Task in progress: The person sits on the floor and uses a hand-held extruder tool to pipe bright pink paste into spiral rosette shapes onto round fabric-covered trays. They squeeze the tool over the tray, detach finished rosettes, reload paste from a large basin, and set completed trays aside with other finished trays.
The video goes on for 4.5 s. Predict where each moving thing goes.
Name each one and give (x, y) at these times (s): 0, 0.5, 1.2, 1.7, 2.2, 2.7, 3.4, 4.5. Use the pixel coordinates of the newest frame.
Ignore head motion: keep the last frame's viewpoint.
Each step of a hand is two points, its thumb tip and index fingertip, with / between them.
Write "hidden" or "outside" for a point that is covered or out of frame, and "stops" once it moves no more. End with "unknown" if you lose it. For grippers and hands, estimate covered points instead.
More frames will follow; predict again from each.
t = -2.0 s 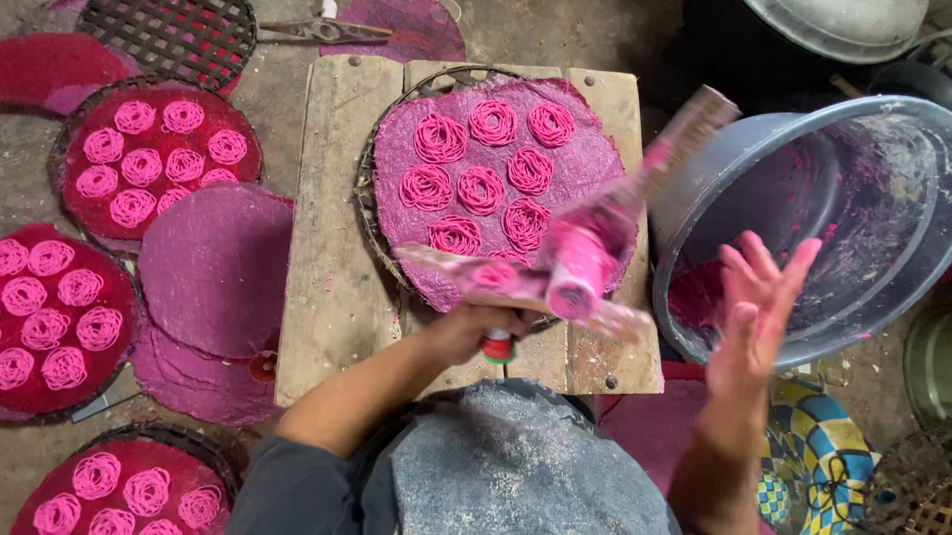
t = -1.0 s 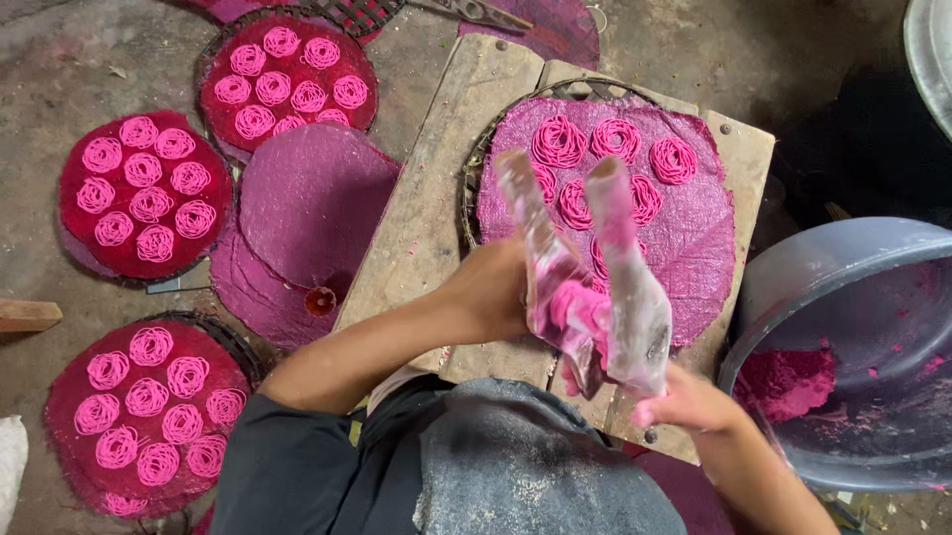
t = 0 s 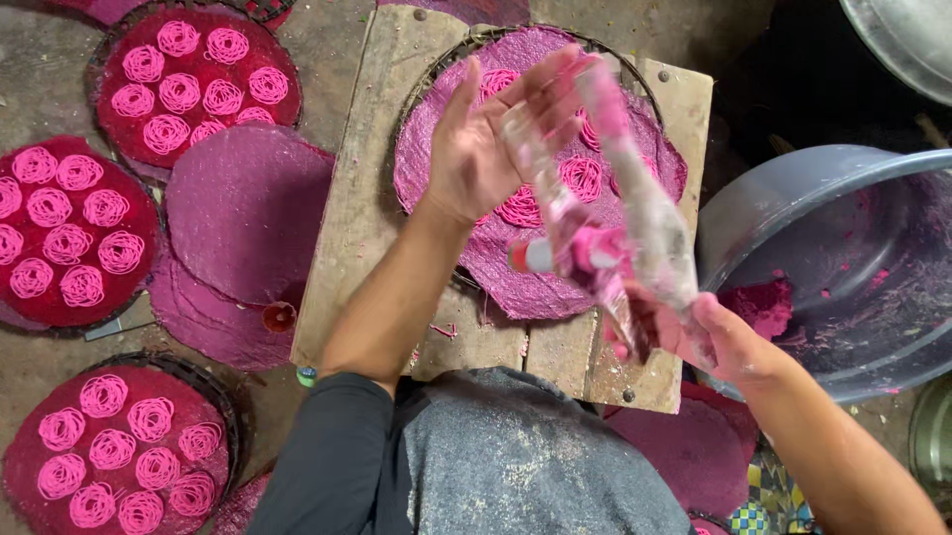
wooden two-handled extruder press: (617, 245) (570, 224) (578, 221) (589, 212) (638, 257) (657, 222) (684, 197) (683, 376)
dough tube with green nozzle cap: (538, 256) hidden hidden hidden (559, 284) (590, 249) (615, 225) (668, 310)
left hand: (475, 66)/(558, 65) (450, 111)/(470, 111) (455, 101)/(481, 107) (511, 170)/(524, 176) (505, 132)/(585, 122) (544, 83)/(579, 101) (575, 62)/(620, 75) (393, 232)/(391, 213)
right hand: (714, 306)/(609, 295) (633, 257)/(603, 295) (639, 251)/(625, 289) (646, 243)/(616, 257) (704, 277)/(646, 297) (703, 241)/(674, 282) (719, 219)/(697, 249) (697, 422)/(712, 358)

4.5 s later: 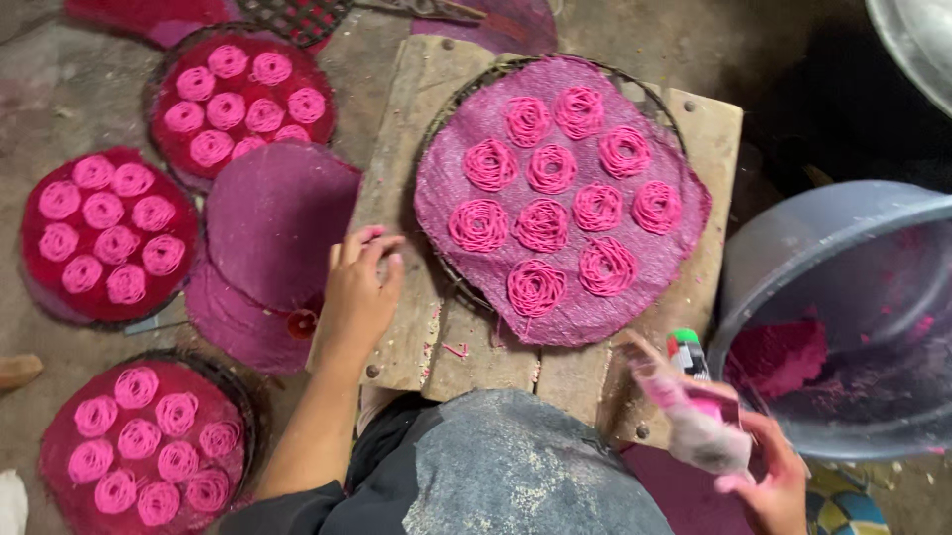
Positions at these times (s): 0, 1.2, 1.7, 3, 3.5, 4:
wooden two-handled extruder press: (699, 428) (574, 392) stops
dough tube with green nozzle cap: (687, 354) (561, 337) stops
woven tray with purple mat and pink rosettes: (559, 201) (531, 210) (613, 305) outside (670, 419) (451, 136)
left hand: (401, 257)/(401, 238) (403, 269)/(387, 193) (481, 291)/(511, 203) (412, 238)/(439, 220) (484, 294)/(517, 250) (281, 294)/(274, 232)
right hand: (714, 480)/(735, 410) (660, 399)/(686, 350) (667, 528)/(688, 461) outside (832, 411)/(885, 374) (591, 254)/(586, 204)

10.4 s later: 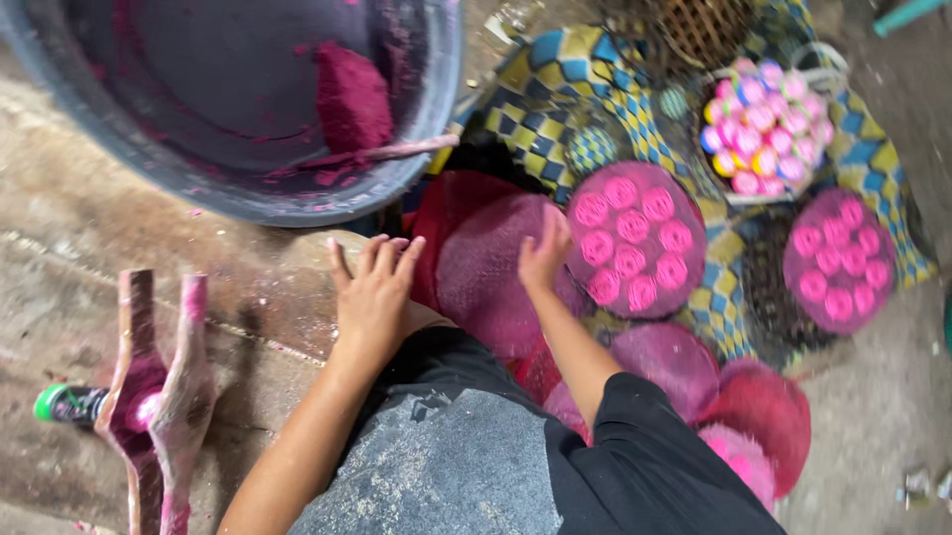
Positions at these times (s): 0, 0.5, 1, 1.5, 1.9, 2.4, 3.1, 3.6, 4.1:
purple mat with ten pink rosettes: (634, 239) (628, 234) (652, 214) (398, 108) (174, 302) (177, 306) (177, 296) (178, 287) (121, 249)
dark woven bamboo tray: hidden (631, 249) (656, 230) (356, 128) (47, 369) (59, 375) (82, 359) (85, 353) (5, 363)
left hand: (396, 285)/(414, 236) (400, 294)/(415, 250) (403, 292)/(416, 248) (136, 312)/(197, 252) outside/(11, 493) outside/(22, 502) outside/(21, 486) outside/(10, 484) outside
right hand: (529, 231)/(551, 194) (624, 292)/(613, 281) (657, 268)/(661, 250) (539, 206)/(516, 165) (297, 218)/(254, 174) (159, 146)/(142, 119) (87, 140)/(78, 118) (50, 115)/(51, 101) (303, 209)/(270, 186)

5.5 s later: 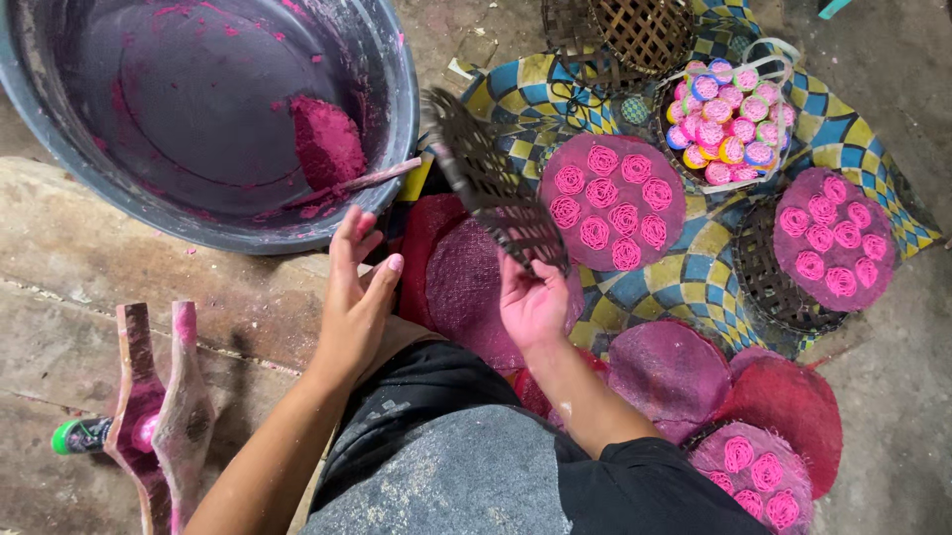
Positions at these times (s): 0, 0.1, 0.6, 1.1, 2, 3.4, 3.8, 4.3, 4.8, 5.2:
wooden two-handled extruder press: (161, 428) (161, 428) (161, 428) (161, 428) (161, 428) outside outside outside outside outside
dough tube with green nozzle cap: (83, 435) (83, 435) (83, 435) (83, 435) hidden outside (22, 498) outside outside outside
dark woven bamboo tray: (494, 181) (426, 166) outside outside outside (52, 353) (47, 344) stops
round purple mesh mat: (476, 290) (476, 290) (475, 281) (251, 226) outside outside outside stops
left hand: (383, 258)/(352, 210) (337, 270)/(301, 225) outside outside outside outside outside outside outside outside
right hand: (533, 262)/(520, 237) (499, 286)/(482, 253) (449, 217)/(440, 190) (215, 164)/(202, 170) outside (43, 186)/(34, 202) outside/(71, 376) outside/(6, 406) outside outside

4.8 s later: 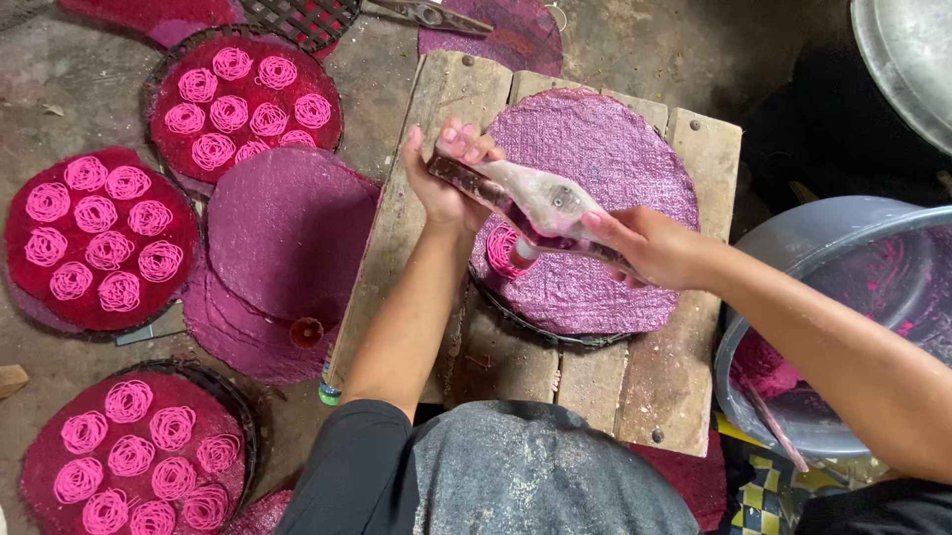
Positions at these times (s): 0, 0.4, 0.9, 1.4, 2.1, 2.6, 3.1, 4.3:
wooden two-handled extruder press: (543, 208) (556, 183) (573, 172) (526, 145) (540, 111) (571, 104) (577, 140) (690, 239)
dough tube with green nozzle cap: (524, 253) (527, 217) (531, 208) (507, 192) (521, 154) (537, 145) (532, 164) (639, 261)
left hand: (403, 115)/(441, 135) (461, 125)/(512, 150) (472, 157)/(496, 130) (403, 43)/(442, 70) (419, 27)/(466, 35) (514, 117)/(516, 95) outside/(506, 47) (631, 302)/(667, 286)
right hand: (585, 215)/(585, 239) (594, 198)/(582, 195) (618, 193)/(599, 221) (572, 153)/(569, 172) (581, 127)/(585, 139) (609, 129)/(592, 145) (603, 143)/(597, 148) (668, 279)/(628, 324)

